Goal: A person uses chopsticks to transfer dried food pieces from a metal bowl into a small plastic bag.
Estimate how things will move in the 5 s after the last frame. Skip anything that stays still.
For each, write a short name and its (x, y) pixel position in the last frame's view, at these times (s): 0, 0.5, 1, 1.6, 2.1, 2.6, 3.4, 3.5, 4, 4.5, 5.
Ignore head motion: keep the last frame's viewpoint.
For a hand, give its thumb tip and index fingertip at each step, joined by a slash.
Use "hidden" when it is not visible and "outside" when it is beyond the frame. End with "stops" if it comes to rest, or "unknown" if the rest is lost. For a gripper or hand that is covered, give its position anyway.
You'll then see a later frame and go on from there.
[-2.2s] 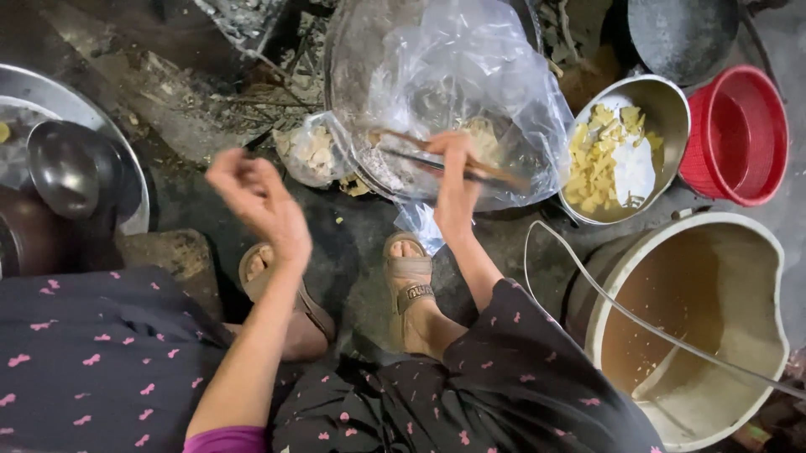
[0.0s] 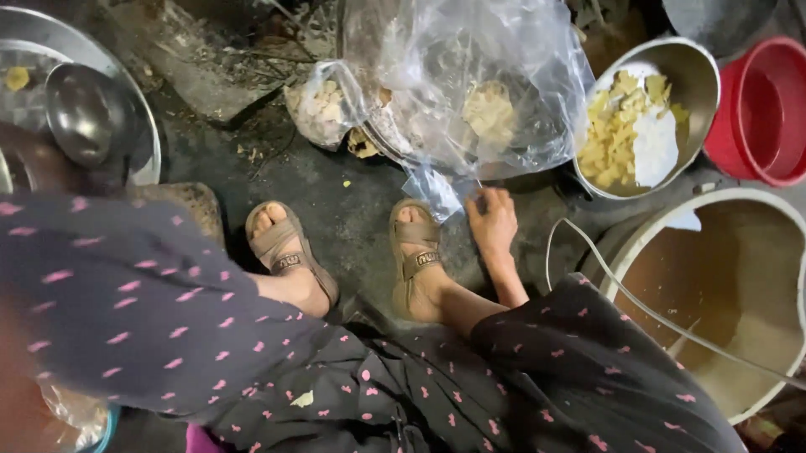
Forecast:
small flat clear plastic bag: (435, 191) (434, 188) (478, 188) (494, 173) (502, 165) (485, 170) (458, 175) (460, 167) (487, 132) (517, 124) (512, 117)
large crumpled clear plastic bag: (472, 82) (472, 82) (472, 82) (472, 82) (472, 82) (472, 82) (472, 82) (472, 82) (472, 82) (486, 57) (478, 67)
left hand: (79, 177)/(78, 144) (376, 170)/(378, 162) (434, 131)/(465, 125) (458, 149)/(462, 149) (468, 161)/(462, 128) (453, 172)/(450, 146) (434, 181)/(437, 162) (432, 176)/(435, 158) (445, 135)/(440, 121) (478, 94)/(455, 69) (461, 104)/(455, 102)
right hand: (469, 204)/(479, 195) (465, 200)/(472, 196) (502, 204)/(507, 200) (532, 169)/(528, 174) (529, 156)/(537, 145) (499, 180)/(510, 167) (460, 210)/(459, 183) (473, 211)/(470, 185) (496, 169)/(503, 167) (508, 177)/(513, 169) (505, 163)/(507, 163)

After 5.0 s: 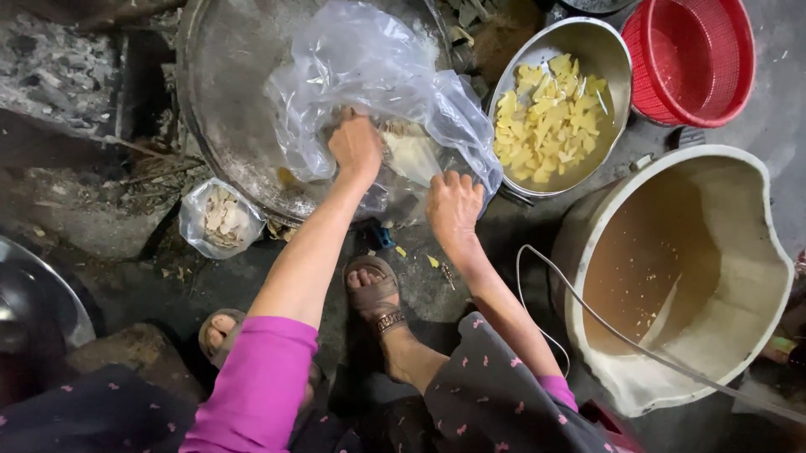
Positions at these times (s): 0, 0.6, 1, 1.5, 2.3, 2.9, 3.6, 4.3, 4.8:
small flat clear plastic bag: (416, 160) (415, 155) (417, 156) (423, 167) (416, 168) (401, 183) (226, 215) (296, 155) (414, 147)
large crumpled clear plastic bag: (378, 94) (388, 96) (396, 96) (415, 110) (401, 116) stops
left hand: (375, 137)/(368, 137) (385, 120)/(355, 114) (378, 120)/(371, 111) (403, 141)/(399, 143) (379, 160)/(367, 139) (240, 233)/(234, 233) (190, 206)/(191, 206) (155, 213)/(127, 215) (391, 169)/(357, 153)
right hand: (435, 189)/(437, 188) (434, 186)/(434, 184) (436, 186)/(437, 183) (436, 183)/(438, 178) (441, 185)/(430, 179) (428, 207)/(412, 204) (261, 197)/(255, 207) (338, 163)/(325, 167) (429, 170)/(427, 164)

